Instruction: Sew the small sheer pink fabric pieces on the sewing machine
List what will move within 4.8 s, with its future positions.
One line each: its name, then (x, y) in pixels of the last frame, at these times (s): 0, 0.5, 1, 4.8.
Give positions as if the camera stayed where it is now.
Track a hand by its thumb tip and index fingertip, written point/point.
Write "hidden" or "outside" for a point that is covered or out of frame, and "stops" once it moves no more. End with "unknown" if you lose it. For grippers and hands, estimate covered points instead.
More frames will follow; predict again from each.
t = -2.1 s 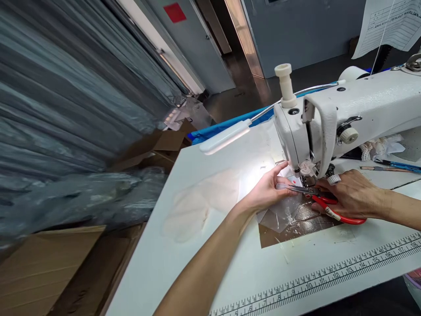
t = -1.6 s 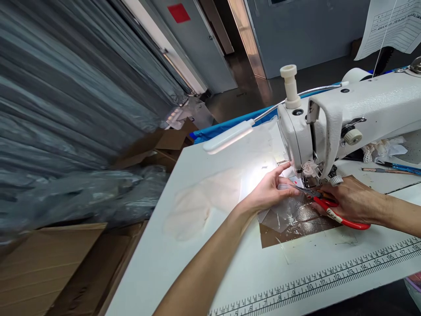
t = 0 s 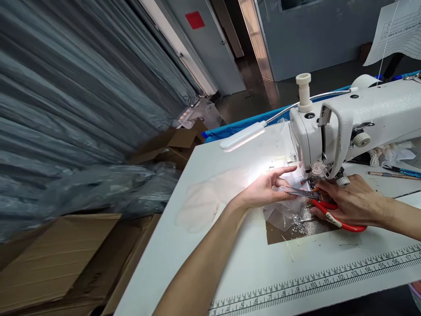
red-handled scissors: (326, 207) (328, 211) (319, 200) hidden
sheer pink fabric piece: (287, 198) (287, 201) (288, 201) (262, 155)
left hand: (299, 201)/(300, 168) (299, 201)/(299, 169) (296, 196)/(295, 165) (265, 152)/(266, 145)
right hand: (312, 207)/(317, 188) (313, 207)/(317, 204) (304, 202)/(307, 203) unknown

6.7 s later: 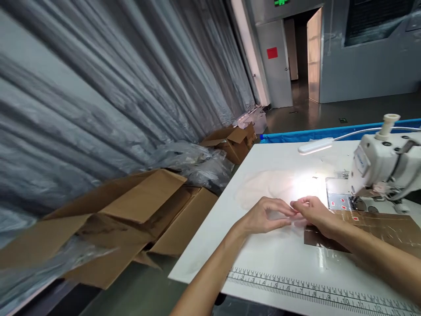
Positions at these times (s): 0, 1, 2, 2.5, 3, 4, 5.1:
sheer pink fabric piece: (294, 216) (345, 220) (347, 225) (335, 224) (340, 220) (344, 222) (344, 222)
left hand: (292, 221)/(295, 220) (321, 205)/(327, 202) (341, 222)/(336, 208) (332, 223)/(324, 199) (334, 217)/(321, 195) (338, 217)/(322, 193) (336, 207)/(332, 201)
right hand: (290, 204)/(291, 205) (376, 237)/(374, 231) (349, 217)/(347, 212) (359, 234)/(343, 221) (366, 228)/(350, 219) (370, 225)/(353, 219) (373, 238)/(355, 234)

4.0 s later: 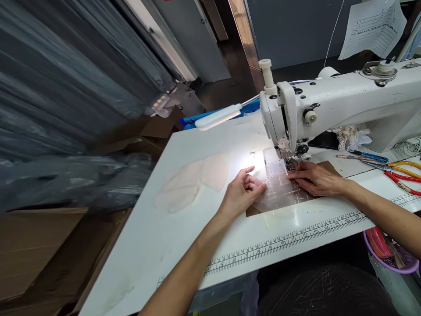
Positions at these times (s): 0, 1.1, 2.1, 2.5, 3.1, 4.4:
sheer pink fabric piece: (276, 186) (276, 186) (282, 182) (282, 181) (283, 182) (282, 176)
left hand: (268, 184)/(256, 167) (266, 176)/(265, 171) (282, 179)/(288, 167) (282, 179)/(288, 168) (284, 179)/(288, 168) (285, 178)/(285, 174)
right hand: (296, 180)/(285, 180) (299, 189)/(287, 192) (296, 185)/(287, 185) (296, 185)/(287, 186) (297, 184)/(287, 185) (295, 180)/(287, 180)

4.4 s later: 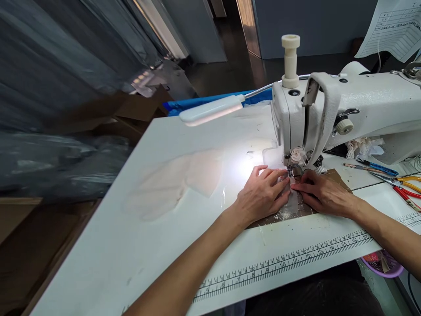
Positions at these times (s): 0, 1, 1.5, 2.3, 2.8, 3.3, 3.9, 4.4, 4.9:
sheer pink fabric piece: (286, 184) (278, 173) (273, 168) (267, 160) (260, 154) (253, 129) hidden hidden hidden
left hand: (289, 188)/(290, 182) (288, 202)/(289, 193) (288, 197)/(289, 183) (290, 191)/(287, 174) (283, 176)/(282, 158) (266, 125)/(265, 126) (250, 145)/(249, 146) (188, 147)/(186, 141) (141, 178)/(150, 175)
right hand: (301, 191)/(290, 189) (299, 190)/(289, 187) (299, 189)/(288, 183) (307, 171)/(308, 179) (308, 178)/(301, 176) (307, 176)/(300, 180) (307, 176)/(299, 174) (308, 179)/(298, 175) (306, 181)/(299, 177)

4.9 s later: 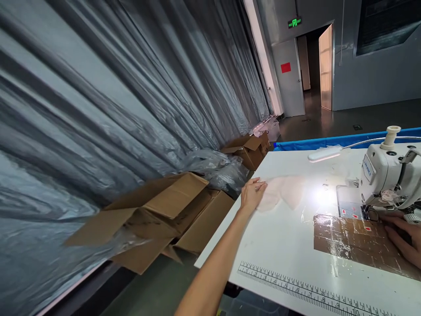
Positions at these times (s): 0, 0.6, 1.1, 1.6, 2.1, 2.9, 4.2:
sheer pink fabric piece: (266, 195) (359, 296) (363, 227) (358, 222) (360, 224) (350, 230) (353, 226)
left hand: (264, 184)/(266, 184) (377, 299)/(372, 283) (338, 217)/(342, 199) (346, 201)/(349, 201) (344, 208)/(348, 198) (341, 223)/(335, 206) (348, 219)/(335, 205)
right hand: (385, 226)/(374, 219) outside/(367, 275) (393, 227)/(389, 228) (385, 234)/(380, 233) (385, 231)/(375, 229) (376, 244)/(360, 233) (384, 247)/(367, 243)

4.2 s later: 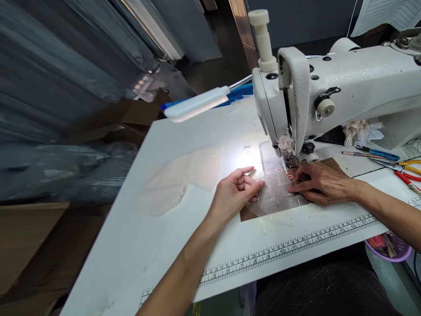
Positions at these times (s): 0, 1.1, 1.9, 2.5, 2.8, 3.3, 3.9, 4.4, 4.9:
sheer pink fabric piece: (275, 184) (281, 181) (280, 181) (278, 175) (280, 175) (270, 168) (276, 176) stops
left hand: (267, 181)/(257, 169) (283, 177)/(287, 166) (283, 178)/(287, 164) (284, 180)/(286, 179) (284, 179)/(285, 174) (275, 174)/(279, 165) (284, 201)/(291, 198) (286, 194)/(289, 196) (286, 195)/(291, 196)
right hand: (301, 191)/(289, 194) (296, 188)/(285, 183) (296, 186)/(286, 183) (297, 185)/(287, 180) (296, 184)/(286, 175) (307, 166)/(294, 168) (299, 176)/(285, 177) (300, 179)/(286, 179) (300, 180)/(287, 182)

